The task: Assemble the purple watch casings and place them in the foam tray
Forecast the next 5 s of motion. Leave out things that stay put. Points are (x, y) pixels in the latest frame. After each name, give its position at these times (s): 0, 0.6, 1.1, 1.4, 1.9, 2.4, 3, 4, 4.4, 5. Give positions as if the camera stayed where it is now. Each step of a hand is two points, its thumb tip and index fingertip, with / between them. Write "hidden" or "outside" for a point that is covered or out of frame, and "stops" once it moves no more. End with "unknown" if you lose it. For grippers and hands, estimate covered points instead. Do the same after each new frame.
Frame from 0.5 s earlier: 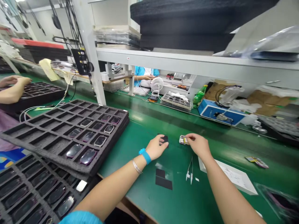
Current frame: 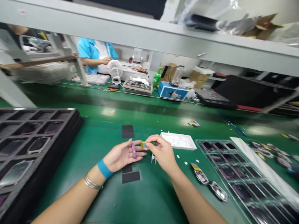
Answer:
left hand: (134, 140)/(143, 143) (136, 147)/(138, 135) (130, 140)/(138, 136) (130, 148)/(136, 134) (131, 154)/(136, 139) (134, 163)/(138, 143) (136, 162)/(138, 143) (141, 155)/(136, 140) (142, 155)/(137, 140) (138, 151)/(136, 138)
right hand: (146, 143)/(146, 144) (141, 148)/(141, 146) (140, 154)/(136, 152) (140, 158)/(136, 158) (141, 159)/(136, 160) (139, 157)/(137, 156) (139, 155)/(137, 155) (141, 151)/(138, 150) (144, 152)/(139, 153) (161, 140)/(159, 142)

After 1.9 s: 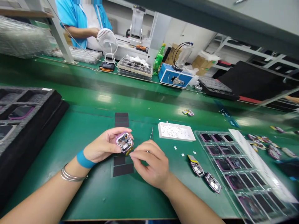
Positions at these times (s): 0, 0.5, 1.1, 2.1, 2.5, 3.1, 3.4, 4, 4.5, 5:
purple watch casing with yellow battery: (125, 142) (127, 148) (128, 146) (130, 139) (132, 140) (131, 139) (131, 140) (130, 143) (132, 141) (130, 139)
left hand: (122, 150)/(130, 131) (127, 160)/(133, 135) (129, 157)/(132, 135) (135, 149)/(131, 131) (137, 148)/(131, 131) (133, 145)/(131, 128) (131, 144)/(131, 128) (131, 148)/(132, 131) (134, 146)/(132, 131) (130, 137)/(132, 129)
right hand: (135, 155)/(129, 157) (133, 151)/(131, 150) (133, 149)/(131, 149) (136, 144)/(132, 143) (139, 145)/(133, 146) (159, 131)/(158, 133) (170, 129)/(169, 129) (138, 144)/(141, 142) (139, 142)/(137, 141) (141, 140)/(139, 134)

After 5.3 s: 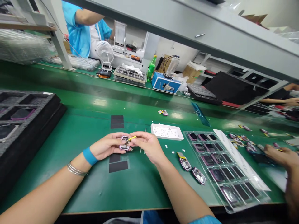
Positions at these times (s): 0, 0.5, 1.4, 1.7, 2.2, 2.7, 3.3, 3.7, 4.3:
purple watch casing with yellow battery: (125, 143) (120, 142) (111, 146) (117, 143) (120, 143) (119, 147) (120, 145) (123, 145) (123, 140)
small black adhesive pad: hidden hidden (117, 156) (123, 143) (124, 146) hidden hidden hidden hidden
left hand: (128, 142)/(132, 138) (125, 140)/(126, 138) (116, 146)/(120, 142) (124, 140)/(124, 137) (127, 142)/(126, 140) (128, 143)/(127, 141) (128, 142)/(126, 139) (130, 143)/(128, 140) (124, 140)/(128, 134)
right hand: (131, 141)/(129, 136) (129, 137)/(128, 132) (120, 154)/(120, 158) (125, 145)/(128, 146) (126, 147)/(127, 141) (125, 148)/(124, 141) (125, 147)/(122, 144) (127, 140)/(129, 133) (126, 140)/(123, 142)

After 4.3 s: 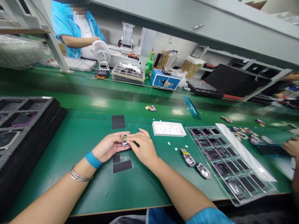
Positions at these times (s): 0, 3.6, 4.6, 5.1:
purple watch casing with yellow battery: (125, 140) (136, 141) stops
left hand: (126, 140)/(130, 134) outside outside outside
right hand: (128, 140)/(125, 142) (138, 136)/(135, 133) stops

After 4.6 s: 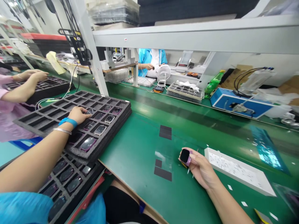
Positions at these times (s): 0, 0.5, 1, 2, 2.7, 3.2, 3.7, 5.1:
purple watch casing with yellow battery: (185, 156) (185, 157) (185, 156) (185, 157) (184, 157) (182, 154) (182, 156) (174, 147)
right hand: (189, 153)/(183, 148) (189, 153)/(184, 149) (189, 152)/(183, 149) (189, 153)/(183, 149) (189, 153)/(183, 148) (186, 151)/(182, 147) (184, 152)/(180, 147) (173, 152)/(176, 146)

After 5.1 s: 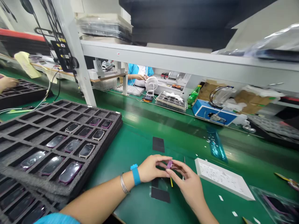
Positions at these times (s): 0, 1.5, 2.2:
purple watch casing with yellow battery: (170, 165) (164, 166) (162, 162)
left hand: (174, 179)/(174, 160) (167, 179)/(167, 161) (164, 166)/(163, 153)
right hand: (169, 170)/(171, 162) (166, 171)/(166, 173) (218, 171)/(216, 175)

